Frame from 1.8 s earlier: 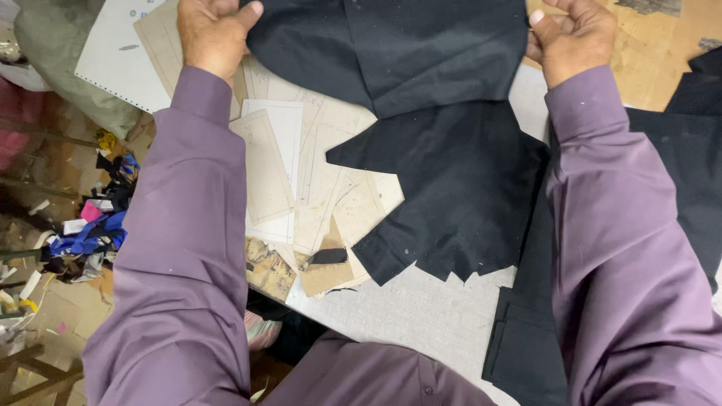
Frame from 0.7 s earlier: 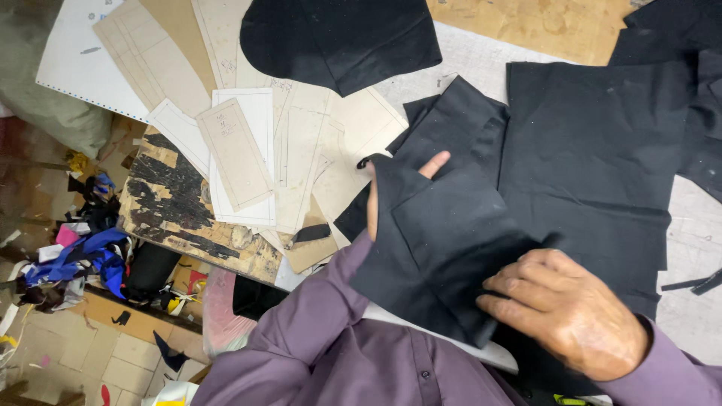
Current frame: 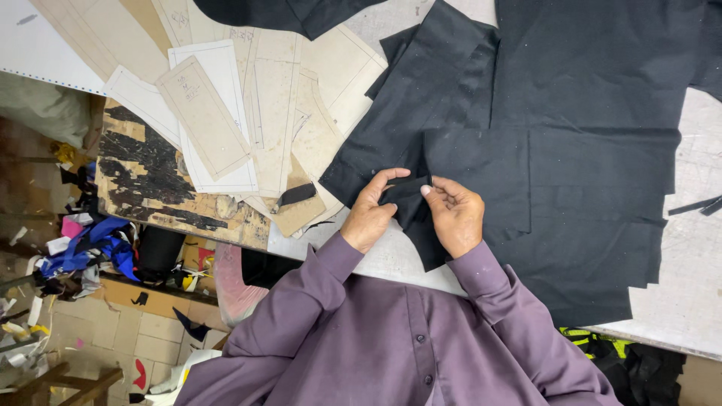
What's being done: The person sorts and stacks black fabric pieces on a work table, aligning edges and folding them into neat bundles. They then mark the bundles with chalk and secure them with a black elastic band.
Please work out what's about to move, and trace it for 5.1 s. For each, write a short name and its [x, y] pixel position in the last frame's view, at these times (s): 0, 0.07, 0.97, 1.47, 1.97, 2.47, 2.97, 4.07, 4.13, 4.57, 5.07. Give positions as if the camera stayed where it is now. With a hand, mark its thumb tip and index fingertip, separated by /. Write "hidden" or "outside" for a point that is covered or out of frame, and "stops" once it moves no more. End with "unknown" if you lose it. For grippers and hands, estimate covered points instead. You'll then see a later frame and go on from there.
long black fabric piece with pointed end: [463, 192] [463, 191] [490, 173] [492, 205] [487, 188] [411, 184] [448, 196] outside outside outside outside
long black fabric strip: [423, 96] [423, 96] [423, 96] [423, 96] [423, 96] [423, 96] [423, 96] [423, 96] [423, 96] [430, 96] [486, 65]
left hand: [396, 210]/[410, 171] [398, 211]/[411, 172] [338, 166]/[339, 140] [297, 195]/[294, 169] [332, 163]/[334, 149] [368, 168]/[351, 147] [423, 152]/[424, 172] outside outside [358, 113]/[326, 65] [408, 126]/[431, 70]
right hand: [421, 187]/[424, 174] [430, 186]/[431, 176] [616, 192]/[635, 188] [687, 226]/[683, 208] [624, 192]/[634, 177] [466, 203]/[485, 169] [513, 210]/[500, 188] [503, 130]/[506, 114] [492, 107]/[498, 87] [453, 26]/[456, 15] [567, 8]/outside

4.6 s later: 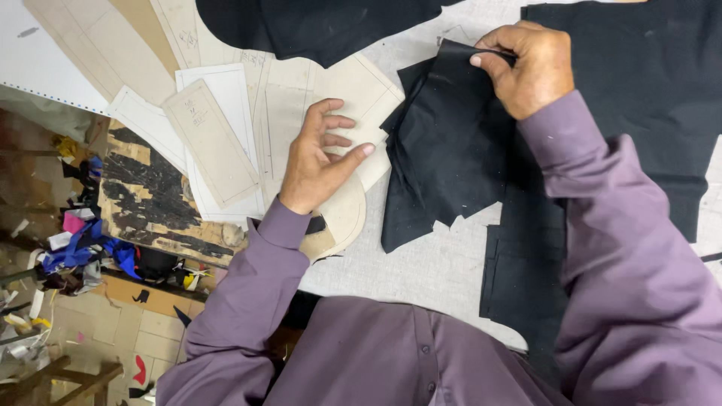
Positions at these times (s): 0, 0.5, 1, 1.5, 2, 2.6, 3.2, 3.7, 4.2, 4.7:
long black fabric strip: [449, 141] [514, 133] [593, 195] [659, 288] [506, 275] stops
folded black fabric piece with curved edge: hidden hidden [448, 126] [448, 126] [448, 126] [468, 150] [512, 285] [545, 328] [615, 311] [652, 323]
left hand: [371, 145]/[340, 96] [422, 161]/[449, 105] [505, 208]/[522, 127] [491, 262]/[512, 261] [448, 294]/[468, 293] [409, 235]/[456, 227] [446, 266]/[445, 244] [444, 293]/[447, 280] [483, 282]/[470, 246] [433, 174]/[429, 137]
right hand: [475, 60]/[479, 50] [606, 76]/[601, 63] [709, 145]/[699, 130] outside [605, 194]/[607, 164] [499, 69]/[495, 55] [585, 300]/[571, 297] [559, 335]/[576, 323] [627, 282]/[666, 264] [622, 281]/[651, 278]

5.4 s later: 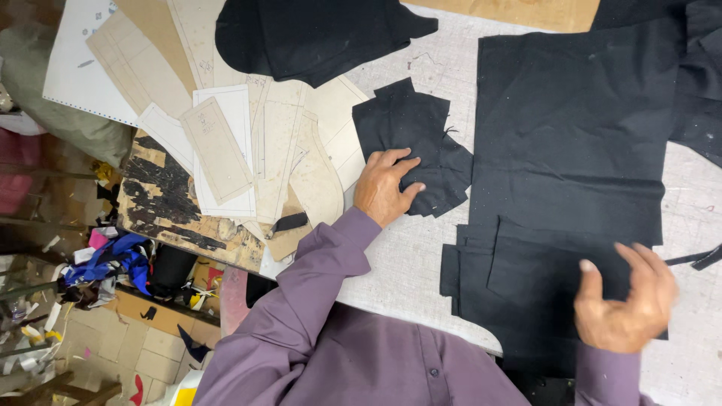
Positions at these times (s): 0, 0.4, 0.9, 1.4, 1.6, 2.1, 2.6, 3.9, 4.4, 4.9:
long black fabric strip: [476, 257] [476, 257] [476, 257] [476, 257] [476, 257] [476, 257] [476, 257] [476, 257] [476, 257] [548, 286]
folded black fabric piece with curved edge: [553, 271] [553, 271] [553, 271] [553, 271] [553, 271] [553, 271] [553, 271] [553, 271] [555, 297] [370, 170]
small black fabric piece: [384, 130] [380, 128] [361, 134] [360, 164] [375, 174] [259, 50] [289, 28] hidden hidden hidden
bunch of small black fabric cuttings: [431, 152] [424, 149] [418, 148] [422, 149] [460, 108] [273, 52] hidden hidden hidden hidden
left hand: [421, 186]/[416, 157] [396, 148]/[394, 144] [346, 142]/[351, 148] [355, 175]/[355, 162] [367, 180]/[374, 167] [279, 55]/[257, 35] [340, 71]/[329, 26] [544, 350]/[565, 298] [520, 293]/[517, 273] [335, 150]/[354, 142]
right hand: [581, 264]/[610, 250] [431, 181]/[451, 147] [416, 170]/[447, 140] [415, 156]/[422, 138] [443, 139]/[448, 110] [410, 254]/[403, 222] [596, 302]/[647, 290] [612, 314]/[642, 321] [565, 333]/[575, 308] [627, 307]/[664, 301]

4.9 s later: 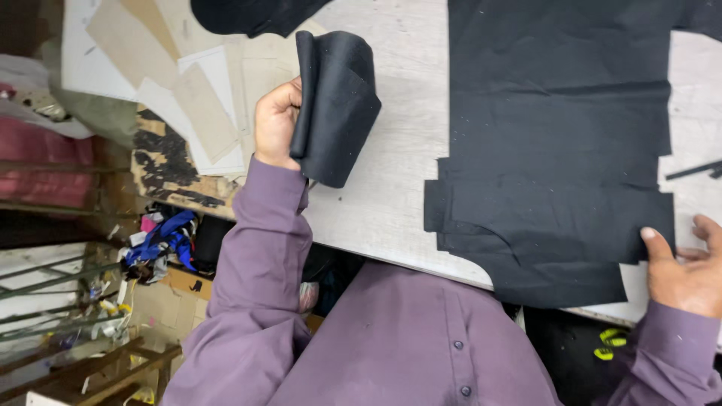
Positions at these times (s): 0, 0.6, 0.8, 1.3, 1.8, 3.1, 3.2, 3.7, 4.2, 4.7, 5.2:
long black fabric strip: [553, 220] [612, 226] [607, 218] [581, 175] [394, 134] [378, 174] [368, 160] [323, 143] [336, 150] [351, 158] [397, 180]
folded black fabric piece with curved edge: [336, 107] [315, 111] [302, 97] [332, 89] [347, 78] hidden hidden hidden hidden hidden hidden
small black fabric patch: hidden hidden hidden hidden hidden [633, 216] [633, 216] [625, 219] [571, 209] [609, 220] [410, 173]
left hand: [304, 93]/[320, 82] [261, 85]/[280, 84] [251, 69]/[281, 68] [321, 72]/[351, 83] [350, 123]/[342, 95] [368, 166]/[369, 127] [347, 152]/[345, 107] [306, 139]/[300, 91] [323, 153]/[321, 114] [342, 167]/[342, 128] [389, 218]/[372, 152]
right hand: [647, 237]/[693, 227] [692, 236]/[682, 230] unknown

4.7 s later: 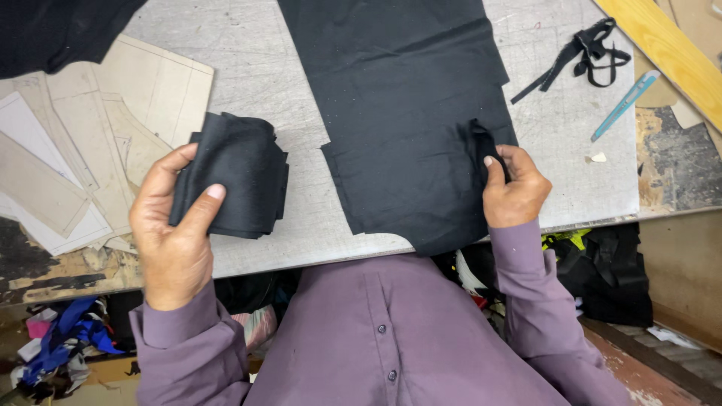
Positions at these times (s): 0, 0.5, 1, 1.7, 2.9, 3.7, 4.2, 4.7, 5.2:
long black fabric strip: [235, 175] [284, 183] [259, 185] [121, 196] [138, 201] [145, 196] [148, 197] [303, 175] [440, 154]
small black fabric patch: [485, 152] [272, 178] hidden hidden hidden hidden hidden hidden hidden
left hand: [218, 190]/[201, 149] [287, 225]/[241, 165] [214, 206]/[193, 163] [63, 241]/[50, 194] [90, 236]/[69, 201] [98, 225]/[73, 185] [101, 225]/[82, 179] [314, 203]/[253, 116] [363, 193]/[363, 156]
right hand: [487, 158]/[495, 146] [310, 241]/[276, 188] [413, 157]/[420, 118] [500, 164]/[525, 147] [409, 205]/[395, 194] [403, 212]/[390, 199] [506, 164]/[527, 149] [405, 217]/[339, 247] [475, 160]/[495, 133]

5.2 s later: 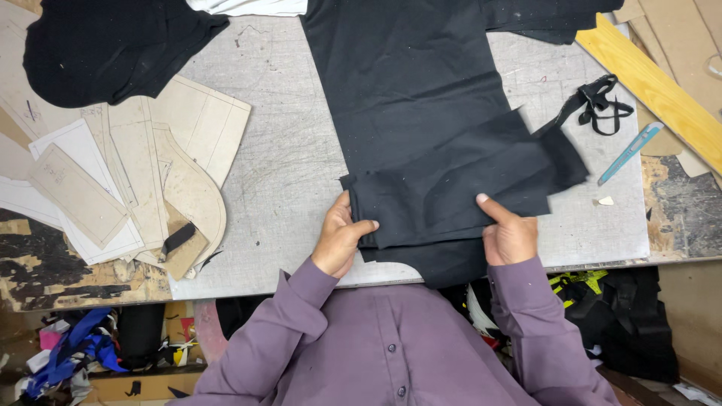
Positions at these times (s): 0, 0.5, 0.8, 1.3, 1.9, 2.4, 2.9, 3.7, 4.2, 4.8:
long black fabric strip: [451, 189] [444, 195] [437, 201] [437, 199] hidden hidden hidden hidden hidden hidden
large black fabric panel: [417, 107] [417, 107] [417, 107] [417, 107] [416, 121] [417, 115] [414, 89] [393, 10] outside [380, 141]
left hand: [377, 222]/[378, 187] [376, 218]/[365, 192] [377, 229]/[343, 185] [409, 274]/[408, 224] [415, 225]/[403, 188] [428, 219]/[422, 189] [428, 203]/[410, 163] [364, 90]/[369, 64] [386, 84]/[372, 72] [405, 143]/[391, 126]
right hand: [485, 197]/[505, 172] [484, 201]/[507, 180] [503, 213]/[554, 192] [491, 258]/[538, 221] [470, 206]/[498, 169] [448, 204]/[444, 179] [433, 174]/[432, 154] [395, 122]/[389, 90] [381, 60]/[366, 5] [419, 195]/[422, 140]

